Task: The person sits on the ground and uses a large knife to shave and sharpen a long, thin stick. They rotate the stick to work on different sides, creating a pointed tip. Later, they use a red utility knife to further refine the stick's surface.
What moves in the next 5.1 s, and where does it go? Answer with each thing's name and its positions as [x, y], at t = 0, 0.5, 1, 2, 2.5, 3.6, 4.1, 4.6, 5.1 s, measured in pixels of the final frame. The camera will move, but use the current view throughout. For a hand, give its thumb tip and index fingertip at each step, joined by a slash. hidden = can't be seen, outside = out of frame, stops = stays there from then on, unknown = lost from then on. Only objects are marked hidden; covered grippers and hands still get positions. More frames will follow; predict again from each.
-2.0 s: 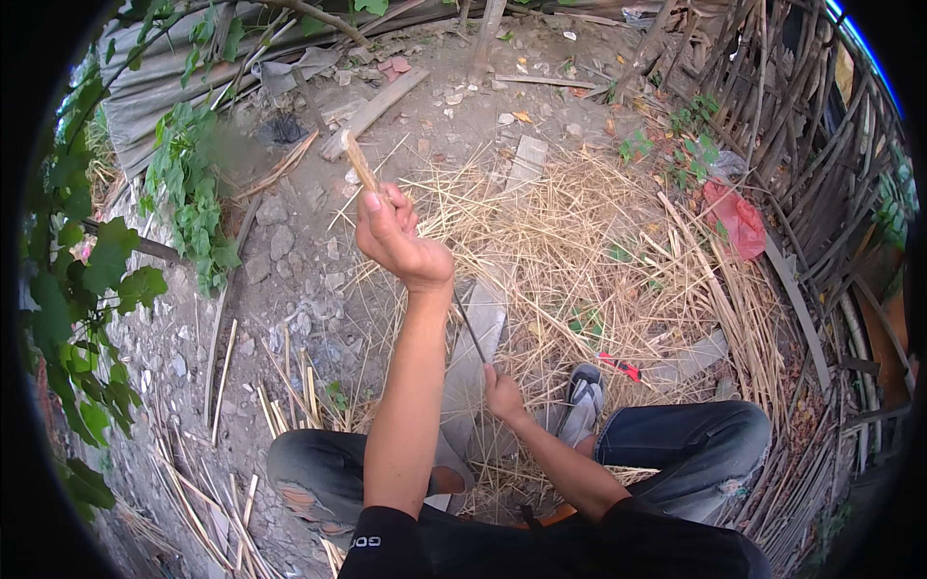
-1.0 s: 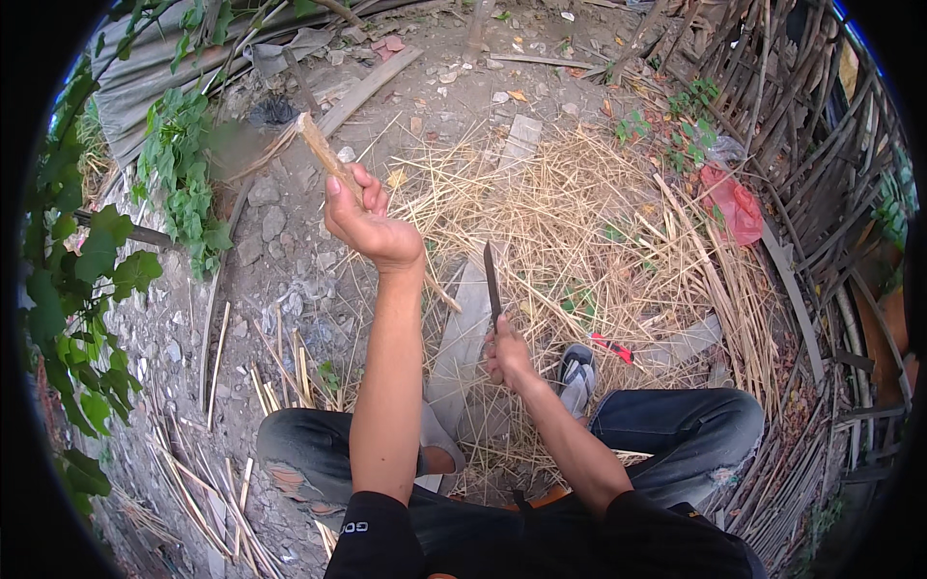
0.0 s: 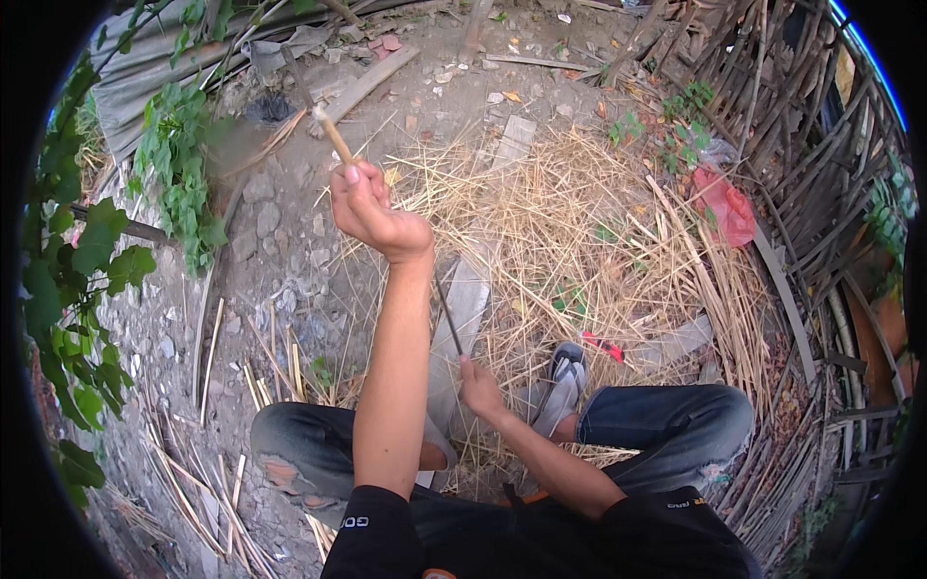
long thin bamboo stick: [343, 152] [337, 173] [351, 169] [300, 186] [353, 242] [363, 264] [315, 313] [301, 323] [284, 342]
machete with wooden handle: [452, 326] [461, 329] [458, 332] [438, 321] [425, 338] [470, 344] [507, 307] [511, 301] [536, 332]
left hand: [338, 175]/[368, 172] [327, 187]/[358, 179] [340, 186]/[371, 176] [300, 204]/[335, 203] [289, 199]/[316, 207] [278, 209]/[298, 208] [177, 273]/[208, 252] [150, 301]/[176, 267] [115, 331]/[136, 291]
right hand: [463, 358]/[463, 372] [472, 362]/[468, 370] [476, 364]/[471, 379] [451, 361]/[446, 377] [443, 370]/[443, 391] [476, 371]/[474, 387] [480, 352]/[499, 350] [486, 344]/[497, 347] [527, 342]/[532, 345]

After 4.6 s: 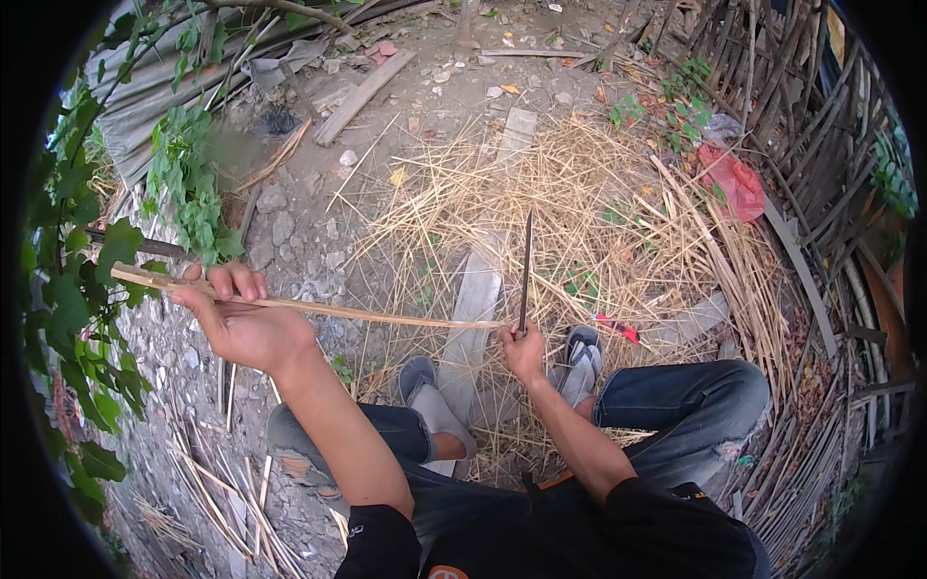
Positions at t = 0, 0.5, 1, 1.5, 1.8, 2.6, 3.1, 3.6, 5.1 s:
long thin bamboo stick: [311, 308] [297, 328] [369, 276] [437, 298] [538, 232] [406, 183] [386, 235] [375, 241] [403, 238]
machete with wooden handle: [524, 287] [552, 317] [547, 260] [562, 220] [614, 160] [496, 184] [524, 205] [469, 226] [436, 269]
left hand: [172, 293]/[195, 264] [139, 322]/[159, 287] [260, 311]/[306, 279] [372, 299]/[437, 278] [430, 306]/[457, 250] [447, 251]/[444, 229] [417, 233]/[391, 205] [258, 151]/[297, 142] [317, 120]/[352, 140]
right hand: [502, 330]/[512, 333] [543, 327]/[548, 330] [504, 285]/[507, 300] [506, 244]/[525, 244] [550, 212]/[573, 205] [485, 293]/[516, 282] [501, 292]/[527, 290] [466, 306]/[474, 311] [456, 339]/[454, 304]

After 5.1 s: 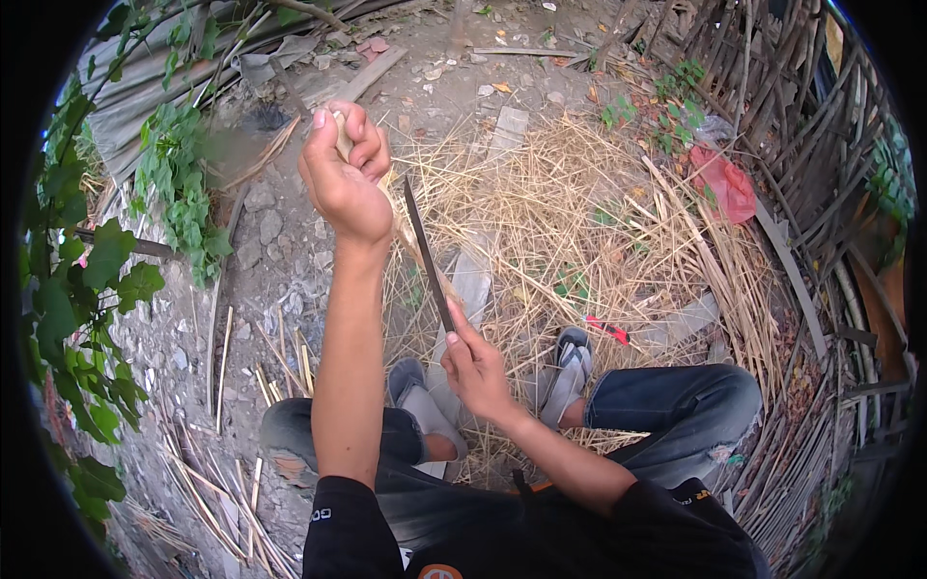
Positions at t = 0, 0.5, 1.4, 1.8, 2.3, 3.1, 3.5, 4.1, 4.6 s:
long thin bamboo stick: [401, 239] [373, 243] [379, 240] [386, 240] [424, 245] [409, 234] [383, 238] [364, 251] [369, 257]
machete with wooden handle: [432, 268] [458, 226] [483, 338] [486, 213] [489, 279] [584, 152] [489, 221] [513, 150] [486, 174]
left hand: [314, 112]/[351, 134] [261, 142]/[294, 155] [267, 147]/[304, 162] [261, 139]/[307, 155] [305, 103]/[356, 126] [291, 109]/[343, 120] [263, 156]/[299, 157] [237, 184]/[280, 175] [239, 188]/[285, 177]
right hand: [451, 341]/[450, 304] [478, 291]/[478, 256] [489, 366]/[490, 354] [493, 265]/[498, 234] [494, 307]/[490, 304] [509, 223]/[515, 243] [473, 280]/[484, 282] [478, 240]/[490, 250] [467, 244]/[478, 251]

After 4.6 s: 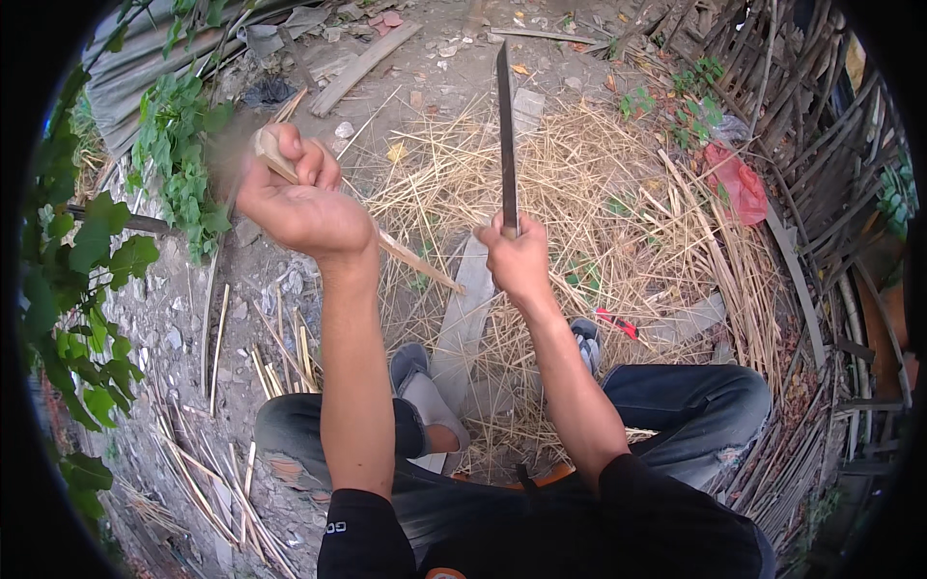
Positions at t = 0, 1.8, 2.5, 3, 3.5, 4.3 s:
long thin bamboo stick: [387, 243] [393, 241] [375, 226] [408, 232] [386, 216] [357, 247]
machete with wooden handle: [507, 156] [527, 123] [508, 181] [522, 314] [488, 287] [489, 322]
left hand: [238, 160]/[292, 148] [237, 161]/[294, 148] [221, 166]/[276, 152] [258, 156]/[315, 145] [239, 158]/[305, 159] [200, 209]/[256, 211]
right hand: [483, 230]/[495, 238] [474, 223]/[493, 226] [484, 254]/[502, 254] [500, 336]/[498, 338] [489, 328]/[492, 332] [485, 350]/[492, 359]

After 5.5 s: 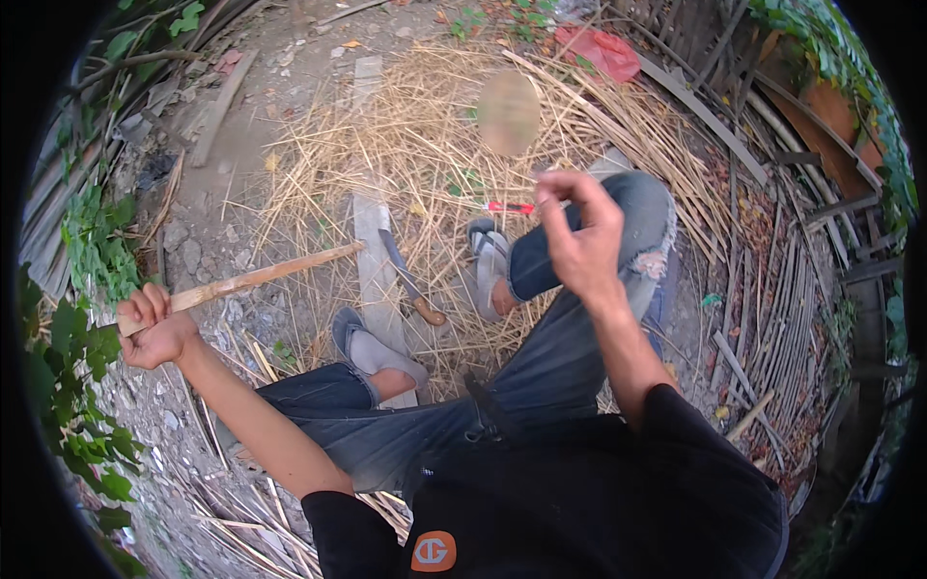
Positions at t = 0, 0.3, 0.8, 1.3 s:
long thin bamboo stick: [243, 281] [269, 264] [297, 237] [320, 225]
left hand: [123, 329]/[140, 315] [132, 310]/[148, 293] [142, 239]/[154, 228] [177, 207]/[193, 194]
right hand: [552, 198]/[548, 187] [680, 312]/[684, 306] [640, 419]/[659, 402] [635, 412]/[662, 396]

